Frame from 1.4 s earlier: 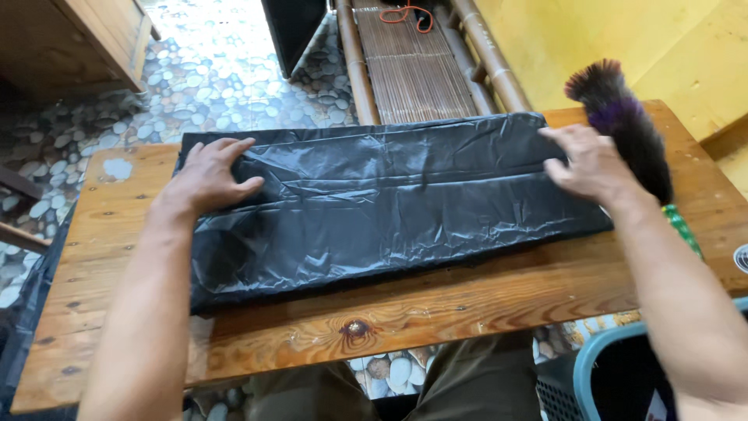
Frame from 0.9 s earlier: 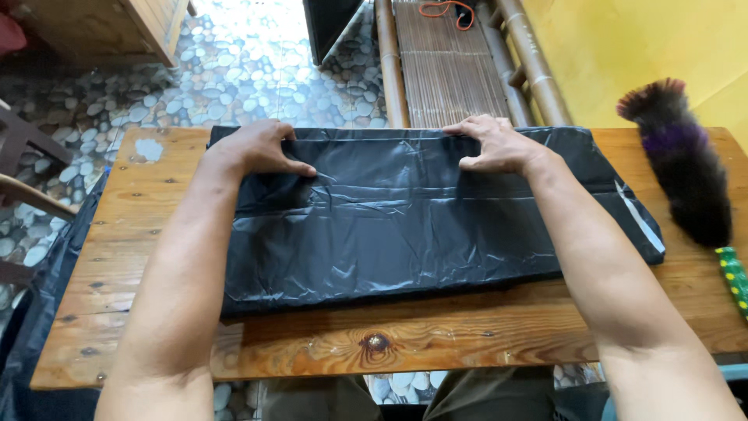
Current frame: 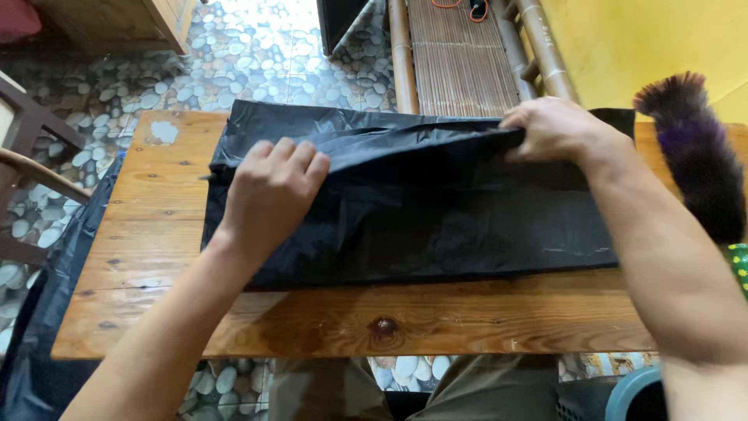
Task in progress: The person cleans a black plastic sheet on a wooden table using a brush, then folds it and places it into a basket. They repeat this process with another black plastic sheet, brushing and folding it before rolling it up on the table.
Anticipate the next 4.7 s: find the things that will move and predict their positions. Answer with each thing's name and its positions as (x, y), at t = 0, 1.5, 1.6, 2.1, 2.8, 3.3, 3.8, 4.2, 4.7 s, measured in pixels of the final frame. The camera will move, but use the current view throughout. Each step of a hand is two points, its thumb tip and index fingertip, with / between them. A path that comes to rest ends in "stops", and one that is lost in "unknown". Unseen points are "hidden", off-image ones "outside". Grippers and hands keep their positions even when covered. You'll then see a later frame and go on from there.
folded black plastic sheet with blue stripe: (415, 196) (411, 205) (414, 205) (413, 206) (409, 205) (420, 205) (401, 209) (416, 211) (413, 205)
feather duster with green handle: (705, 178) (668, 177) (583, 177) (468, 192) (561, 194) (474, 203) (407, 209) (356, 224) (655, 186)
left hand: (316, 168)/(312, 179) (329, 300)/(312, 258) (329, 301)/(310, 258) (329, 300)/(310, 259) (329, 298)/(313, 256) (328, 300)/(311, 257) (267, 296)/(256, 286) (239, 294)/(236, 278) (266, 279)/(256, 273)
right hand: (511, 164)/(501, 140) (667, 245)/(655, 261) (592, 264)/(615, 246) (489, 277)/(495, 233) (577, 319)/(584, 281) (508, 297)/(512, 255) (435, 323)/(435, 270) (405, 338)/(395, 283) (672, 294)/(686, 261)

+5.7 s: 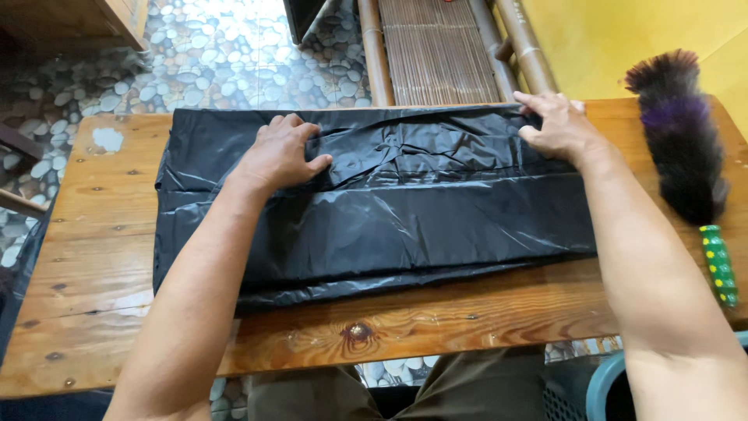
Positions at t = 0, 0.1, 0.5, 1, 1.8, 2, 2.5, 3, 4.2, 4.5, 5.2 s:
feather duster with green handle: (686, 158) (686, 158) (686, 158) (686, 158) (680, 156) (645, 114) (593, 178) (370, 176) (539, 180) (643, 155) (543, 55)
left hand: (332, 165)/(319, 138) (333, 159)/(323, 134) (329, 148)/(325, 140) (364, 263)/(345, 218) (364, 290)/(347, 236) (365, 291)/(346, 236) (364, 292)/(346, 237) (364, 292)/(347, 239) (363, 292)/(348, 240) (367, 297)/(348, 240) (409, 177)/(390, 156)
right hand: (518, 133)/(510, 101) (517, 131)/(511, 96) (539, 129)/(530, 109) (568, 251)/(555, 221) (698, 226)/(703, 245) (652, 225)/(661, 234) (619, 261)/(618, 236) (444, 279)/(422, 253) (579, 294)/(585, 250) (621, 231)/(659, 246) (546, 135)/(565, 123)

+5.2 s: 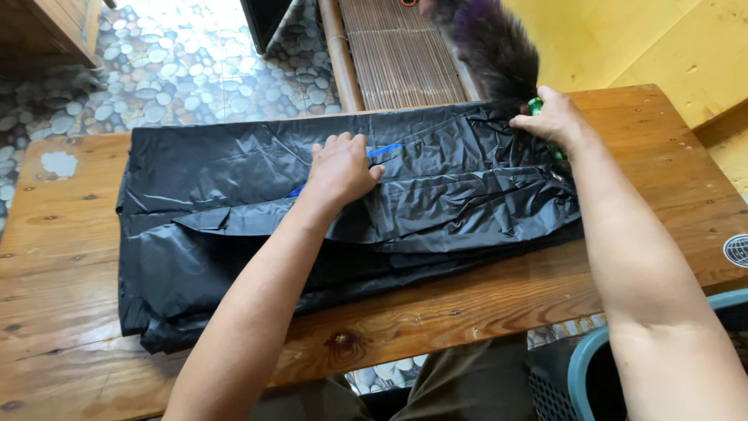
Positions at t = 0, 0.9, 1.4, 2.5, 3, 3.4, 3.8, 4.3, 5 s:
folded black plastic sheet with blue stripe: (348, 214) (347, 221) (347, 222) (363, 210) (344, 217) (352, 214) (356, 215) (364, 211) (372, 204)
feather duster with green handle: (500, 53) (588, 98) (485, 196) (401, 154) (643, 130) (638, 134) stops
left hand: (382, 178)/(362, 159) (426, 240)/(403, 224) (431, 269)/(403, 222) (438, 268)/(410, 220) (425, 272)/(412, 209) (381, 247)/(403, 201) (367, 155)/(364, 123) (288, 181)/(285, 139) (183, 315)/(201, 265)
right hand: (509, 128)/(526, 116) (599, 208)/(591, 184) (558, 281)/(538, 240) (466, 226)/(458, 194) (657, 204)/(668, 177) (620, 206)/(638, 145) (558, 166)/(571, 121) (533, 203)/(535, 172) (578, 238)/(554, 215)

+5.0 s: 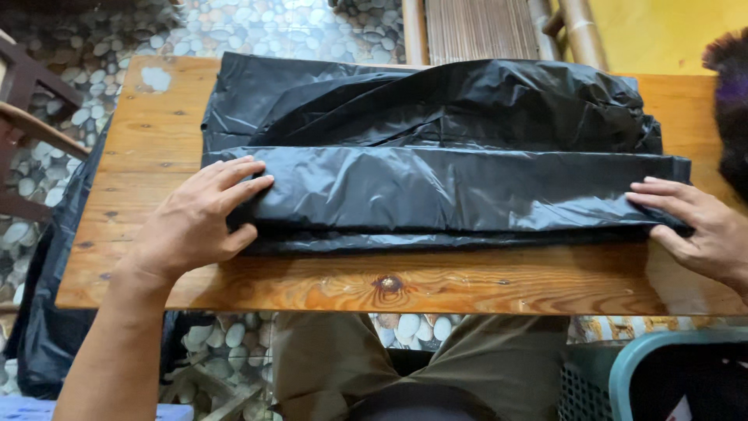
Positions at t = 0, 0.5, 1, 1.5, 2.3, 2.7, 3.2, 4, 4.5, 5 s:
folded black plastic sheet with blue stripe: (438, 158) (440, 160) (432, 155) (432, 149) (422, 165) (418, 155) (422, 170) (446, 158) (430, 178) (422, 162)
left hand: (249, 230)/(271, 186) (237, 119)/(227, 110) (281, 134)/(290, 112) (171, 166)/(229, 141) (219, 196)/(244, 164) (221, 192)/(244, 157) (232, 206)/(230, 159) (228, 129)/(225, 148) (239, 134)/(237, 143) (246, 137)/(209, 98)
right hand: (653, 233)/(631, 204) (693, 119)/(732, 79) (578, 155)/(574, 124) (710, 200)/(670, 166) (706, 240)/(678, 190) (666, 230)/(636, 177) (699, 190)/(710, 184) (719, 57)/outside (660, 138)/(679, 154) (645, 193)/(676, 143)

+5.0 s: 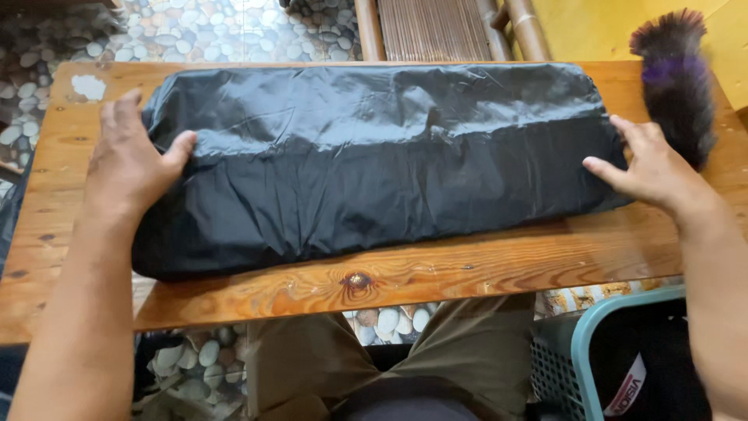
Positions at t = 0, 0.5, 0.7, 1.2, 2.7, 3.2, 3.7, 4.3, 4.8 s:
folded black plastic sheet with blue stripe: (380, 158) (379, 161) (379, 157) (377, 155) (359, 151) (370, 150) (378, 148) (373, 153) (369, 150)
feather duster with green handle: (678, 103) (678, 103) (678, 103) (678, 103) (678, 103) (678, 103) (678, 103) (678, 111) (677, 175)
left hand: (194, 145)/(148, 106) (279, 287)/(284, 212) (272, 276)/(287, 213) (267, 247)/(285, 230) (140, 200)/(137, 184) (127, 157)/(113, 177) (157, 111)/(147, 116) (179, 125)/(164, 129) (182, 130)/(168, 132)
right hand: (589, 172)/(611, 124) (543, 236)/(532, 198) (553, 234)/(528, 196) (468, 253)/(460, 205) (516, 186)/(494, 168) (639, 134)/(633, 127) (618, 84)/(636, 61) (672, 168)/(703, 171) (651, 240)/(660, 261)

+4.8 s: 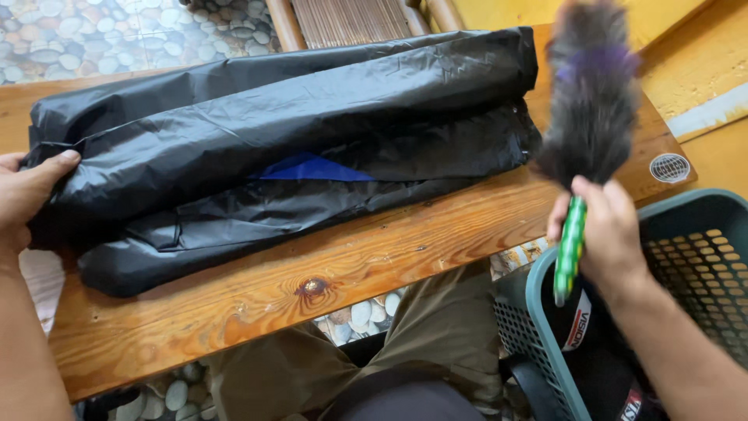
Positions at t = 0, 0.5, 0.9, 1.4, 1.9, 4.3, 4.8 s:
folded black plastic sheet with blue stripe: (304, 146) (309, 138) (321, 136) (308, 143) (315, 140) hidden (278, 127)
feather duster with green handle: (588, 123) (482, 234) (238, 345) (413, 287) (352, 234) (281, 290) (463, 252)
left hand: (78, 156)/(61, 162) (84, 155)/(78, 171) (45, 114)/(40, 110) (18, 117)/(12, 108) (69, 138)/(63, 150) unknown
right hand: (576, 186)/(587, 204) (467, 306)/(480, 327) outside (482, 325)/(489, 345) (419, 331)/(413, 284) (362, 354)/(345, 304) (488, 310)/(481, 304)

